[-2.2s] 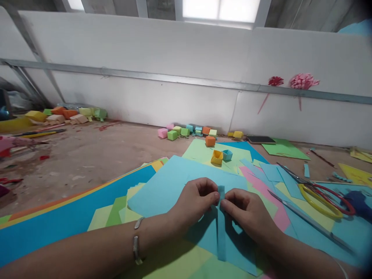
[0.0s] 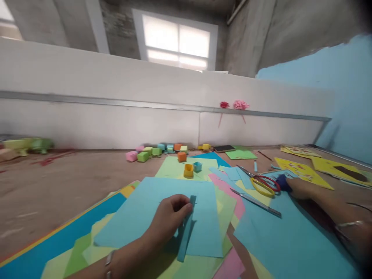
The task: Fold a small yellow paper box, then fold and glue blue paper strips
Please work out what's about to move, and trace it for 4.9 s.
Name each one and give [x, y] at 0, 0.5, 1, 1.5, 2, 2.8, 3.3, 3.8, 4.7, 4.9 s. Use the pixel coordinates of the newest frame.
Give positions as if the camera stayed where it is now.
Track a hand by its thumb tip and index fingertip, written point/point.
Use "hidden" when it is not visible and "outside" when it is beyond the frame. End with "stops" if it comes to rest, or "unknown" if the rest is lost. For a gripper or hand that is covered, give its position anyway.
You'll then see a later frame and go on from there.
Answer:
light blue paper strip: [187, 229] [184, 227] [183, 226] [184, 228] [184, 229] [183, 231] [181, 232] [184, 230] [187, 239] [192, 241]
dark blue hot glue gun: hidden hidden [255, 187] [235, 205] [233, 206] [231, 209] [281, 166] [291, 185] stops
left hand: [197, 203]/[190, 208] [192, 203]/[189, 206] [191, 204]/[189, 199] [189, 210]/[189, 208] [189, 210]/[192, 209] [188, 212]/[193, 210] [191, 208]/[191, 203] [192, 206]/[191, 198] [196, 213]/[195, 210] [198, 210]/[195, 213]

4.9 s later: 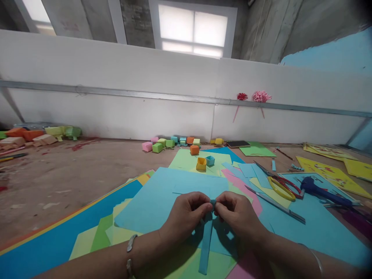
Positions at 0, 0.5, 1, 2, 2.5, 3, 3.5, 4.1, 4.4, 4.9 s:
light blue paper strip: [207, 236] [204, 240] [212, 247] [221, 193] [222, 195] [205, 200] [205, 206] [197, 201] [202, 202] [201, 196]
left hand: [213, 206]/[210, 208] [212, 208]/[209, 212] [213, 206]/[209, 209] [211, 211]/[210, 211] [212, 212]/[217, 216] [206, 229]/[211, 216] [202, 233]/[200, 243] [200, 237]/[198, 246] [196, 247]/[199, 247] [202, 227]/[200, 235]
right hand: [215, 205]/[213, 211] [214, 206]/[214, 211] [214, 206]/[211, 209] [226, 182]/[228, 184] [226, 181]/[227, 178] [219, 220]/[218, 227] [217, 223]/[217, 234] [215, 222]/[223, 233] [214, 221]/[223, 230] [216, 222]/[224, 229]

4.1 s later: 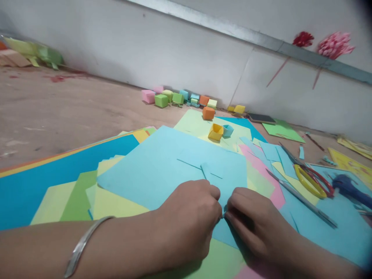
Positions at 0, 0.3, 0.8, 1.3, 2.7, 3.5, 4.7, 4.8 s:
light blue paper strip: [209, 177] [215, 180] [213, 172] [211, 174] [214, 171] [216, 168] [241, 201] [245, 217]
left hand: [207, 220]/[204, 231] [201, 231]/[206, 234] [210, 208]/[206, 217] [208, 213]/[210, 217] [216, 208]/[222, 216] [246, 208]/[236, 203] [237, 208]/[230, 204] [235, 207]/[231, 203]
right hand: [230, 210]/[240, 225] [229, 207]/[240, 222] [230, 207]/[241, 220] [228, 208]/[241, 218] [241, 218]/[235, 232] [244, 185]/[243, 194] [236, 204]/[238, 204] [237, 203]/[236, 202]

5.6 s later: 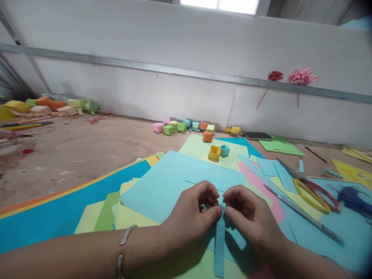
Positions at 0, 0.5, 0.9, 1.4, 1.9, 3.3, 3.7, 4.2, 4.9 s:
light blue paper strip: [220, 239] [225, 240] [219, 243] [231, 230] [234, 202] [227, 193] [225, 189] [230, 213] [218, 237]
left hand: [219, 212]/[218, 203] [226, 211]/[223, 211] [222, 213]/[223, 217] [224, 197]/[221, 204] [227, 198]/[224, 204] [225, 211]/[223, 214] [226, 210]/[220, 211] [226, 215]/[220, 207] [224, 216]/[219, 207]
right hand: [226, 206]/[223, 202] [228, 207]/[226, 201] [228, 212]/[230, 222] [231, 201]/[220, 201] [229, 202]/[224, 205] [225, 204]/[226, 211] [225, 206]/[228, 211] [227, 209]/[225, 210] [229, 210]/[224, 215]

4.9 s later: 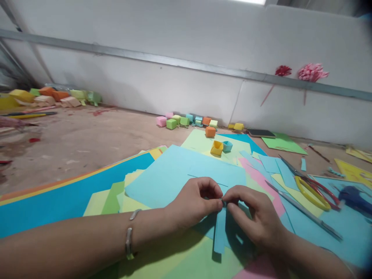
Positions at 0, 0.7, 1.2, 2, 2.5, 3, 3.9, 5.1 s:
light blue paper strip: [220, 228] [227, 223] [227, 188] [231, 198] [229, 203] [227, 188] [230, 189] [217, 222]
left hand: [227, 208]/[221, 200] [233, 198]/[214, 192] [230, 193]/[217, 191] [224, 200]/[224, 197] [222, 201]/[224, 198] [224, 201]/[223, 196] [228, 204]/[224, 196] [227, 210]/[218, 199]
right hand: [231, 203]/[226, 207] [232, 202]/[223, 209] [228, 195]/[227, 200] [226, 199]/[225, 202] [229, 203]/[226, 207] [225, 198]/[228, 199] [224, 198]/[229, 202] [228, 203]/[228, 208]

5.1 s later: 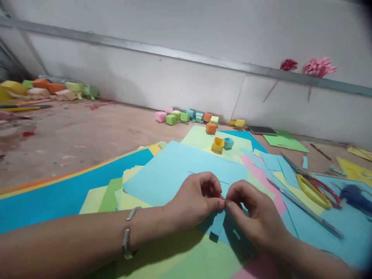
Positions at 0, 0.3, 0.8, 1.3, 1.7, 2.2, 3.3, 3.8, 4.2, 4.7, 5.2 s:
light blue paper strip: [219, 220] [223, 215] [226, 197] [230, 193] [231, 192] [228, 190] [225, 204] [224, 200] [225, 211] [225, 196] [228, 194]
left hand: [229, 208]/[220, 196] [236, 206]/[218, 191] [230, 188]/[214, 186] [230, 198]/[221, 191] [228, 205]/[222, 195] [225, 202]/[221, 193] [222, 203]/[225, 198] [227, 202]/[224, 196] [235, 204]/[220, 195] [234, 193]/[225, 188] [233, 206]/[228, 193]
right hand: [229, 200]/[230, 206] [233, 196]/[231, 204] [233, 195]/[226, 199] [234, 194]/[230, 200] [232, 195]/[228, 199] [228, 194]/[226, 200] [232, 198]/[229, 204] [230, 198]/[228, 198] [233, 198]/[230, 207] [232, 197]/[228, 200] [231, 195]/[229, 198]

